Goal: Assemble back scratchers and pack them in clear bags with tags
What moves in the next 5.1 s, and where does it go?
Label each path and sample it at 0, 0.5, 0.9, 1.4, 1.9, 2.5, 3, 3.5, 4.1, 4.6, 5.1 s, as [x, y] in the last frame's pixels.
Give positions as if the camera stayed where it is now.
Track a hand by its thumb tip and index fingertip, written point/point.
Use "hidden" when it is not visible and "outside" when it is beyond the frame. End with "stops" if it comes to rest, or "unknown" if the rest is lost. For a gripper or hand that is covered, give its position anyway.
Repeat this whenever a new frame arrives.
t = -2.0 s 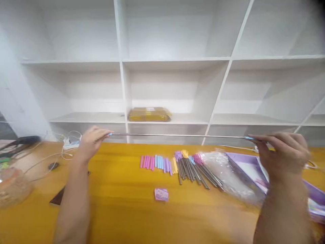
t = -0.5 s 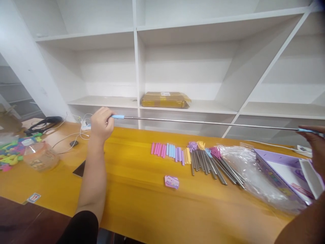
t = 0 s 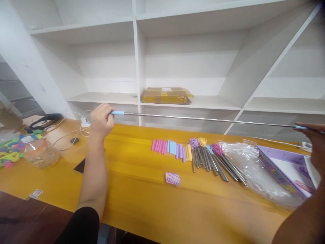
blue telescopic back scratcher: [203, 119] [195, 122] [167, 134] [168, 134] [165, 135] [165, 134] [178, 117] [190, 118] [192, 118] [187, 118] [192, 120]
left hand: [111, 115]/[116, 116] [138, 124]/[145, 123] [148, 134]/[156, 135] [148, 131]/[155, 135] [154, 132]/[160, 138] [152, 132]/[157, 140] [110, 115]/[112, 117] [110, 114]/[113, 117] [110, 116]/[114, 115] [110, 115]/[114, 116] [129, 120]/[132, 122]

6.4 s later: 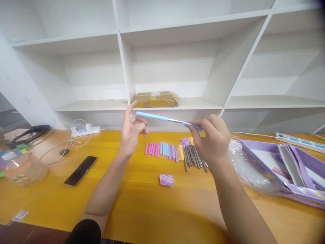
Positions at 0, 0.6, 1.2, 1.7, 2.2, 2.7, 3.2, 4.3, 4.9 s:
blue telescopic back scratcher: [168, 119] [155, 130] [154, 130] [178, 119] [178, 118] [174, 119] [171, 119] [167, 134] [173, 145]
left hand: [145, 123]/[136, 104] [147, 123]/[150, 135] [146, 123]/[136, 134] [96, 109]/[91, 124] [97, 108]/[92, 124] [98, 109]/[94, 123] [98, 112]/[92, 123] [164, 137]/[164, 144] [175, 150]/[174, 152]
right hand: [190, 124]/[189, 125] [178, 131]/[177, 132] [179, 130]/[177, 132] [258, 109]/[266, 120] [256, 108]/[268, 122] [250, 111]/[259, 119] [240, 112]/[253, 120] [177, 130]/[177, 132] [191, 127]/[188, 125]

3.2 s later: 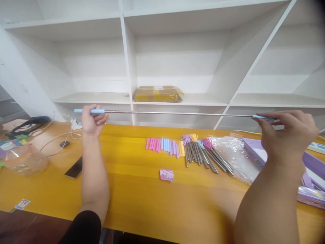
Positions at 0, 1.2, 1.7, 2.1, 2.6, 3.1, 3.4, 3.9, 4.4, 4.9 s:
blue telescopic back scratcher: [175, 114] [171, 129] [175, 140] [173, 134] [170, 133] [169, 130] [166, 129] [174, 134] [181, 132] [197, 130]
clear plastic bag: hidden hidden hidden hidden hidden [270, 127] [235, 110] [164, 119] [167, 117] [156, 118]
left hand: [98, 103]/[93, 115] [168, 132]/[166, 139] [178, 146]/[177, 147] [175, 140]/[174, 140] [173, 139]/[172, 137] [171, 138]/[172, 124] [171, 136]/[173, 140] [181, 145]/[179, 150] [181, 145]/[178, 151] [148, 110]/[146, 114]
right hand: [248, 109]/[261, 118] [181, 126]/[180, 127] [195, 123]/[192, 121] unknown

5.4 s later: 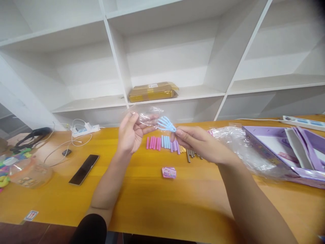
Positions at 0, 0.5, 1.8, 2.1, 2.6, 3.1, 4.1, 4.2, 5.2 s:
blue telescopic back scratcher: [184, 134] [185, 134] [183, 133] [175, 129] [155, 120] [149, 117] [140, 119] [140, 119] [142, 115]
clear plastic bag: [147, 117] [151, 118] [155, 120] [152, 116] [141, 111] [128, 110] [131, 116] [131, 115] [142, 115]
left hand: [139, 111]/[140, 117] [154, 119]/[148, 116] [164, 125]/[160, 121] [161, 120]/[157, 118] [158, 118]/[155, 118] [147, 113]/[146, 113] [163, 124]/[164, 123] [163, 123]/[164, 123] [161, 122]/[163, 127]
right hand: [175, 131]/[179, 145] [175, 129]/[175, 142] [174, 130]/[169, 123] [175, 130]/[174, 120] [174, 126]/[177, 135] [177, 125]/[179, 125] [169, 129]/[169, 127] [170, 128]/[169, 127] [169, 145]/[170, 136]

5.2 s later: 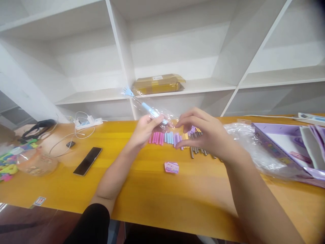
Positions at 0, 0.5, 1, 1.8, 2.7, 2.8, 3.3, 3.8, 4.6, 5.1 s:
blue telescopic back scratcher: [146, 107] [156, 108] [159, 110] [160, 108] [164, 105] [164, 105] [161, 106] [162, 107] [157, 110] [157, 113]
clear plastic bag: [146, 108] [152, 105] [155, 105] [156, 102] [157, 98] [158, 97] [157, 100] [157, 103] [150, 107] [146, 105]
left hand: [167, 116]/[168, 121] [169, 117]/[174, 118] [186, 142]/[180, 122] [178, 126]/[176, 125] [185, 142]/[184, 125] [184, 140]/[183, 123] [180, 137]/[181, 117] [181, 136]/[180, 122] [180, 131]/[178, 126] [183, 134]/[182, 138]
right hand: [174, 140]/[175, 130] [176, 130]/[177, 133] [175, 128]/[177, 127] [174, 133]/[174, 133] [173, 131]/[176, 122] [173, 130]/[177, 119] [181, 134]/[186, 117] [183, 129]/[189, 131] [180, 125]/[188, 127] [178, 125]/[180, 135]

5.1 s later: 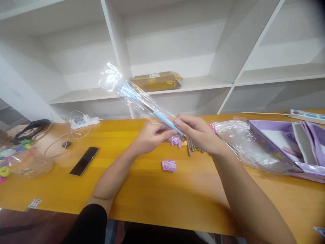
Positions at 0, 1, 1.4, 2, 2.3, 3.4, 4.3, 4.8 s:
blue telescopic back scratcher: [153, 112] [163, 107] [165, 101] [164, 103] [155, 119] [147, 194] [149, 197] [150, 197]
clear plastic bag: [142, 103] [159, 102] [163, 93] [161, 97] [153, 113] [147, 189] [149, 192] [150, 193]
pink and purple paper tag: [169, 165] [169, 165] [169, 165] [169, 165] [169, 165] [170, 165] [172, 162] [172, 156]
left hand: [180, 133]/[178, 136] [171, 129]/[165, 140] [175, 129]/[167, 139] [168, 129]/[162, 142] [149, 113]/[154, 118] [150, 157]/[150, 153] [151, 155]/[149, 162] [153, 158]/[152, 155]
right hand: [175, 124]/[176, 134] [175, 121]/[173, 140] [170, 125]/[175, 140] [177, 123]/[178, 142] [162, 140]/[170, 150] [170, 165]/[171, 160] [171, 158]/[174, 160] [172, 152]/[175, 156]

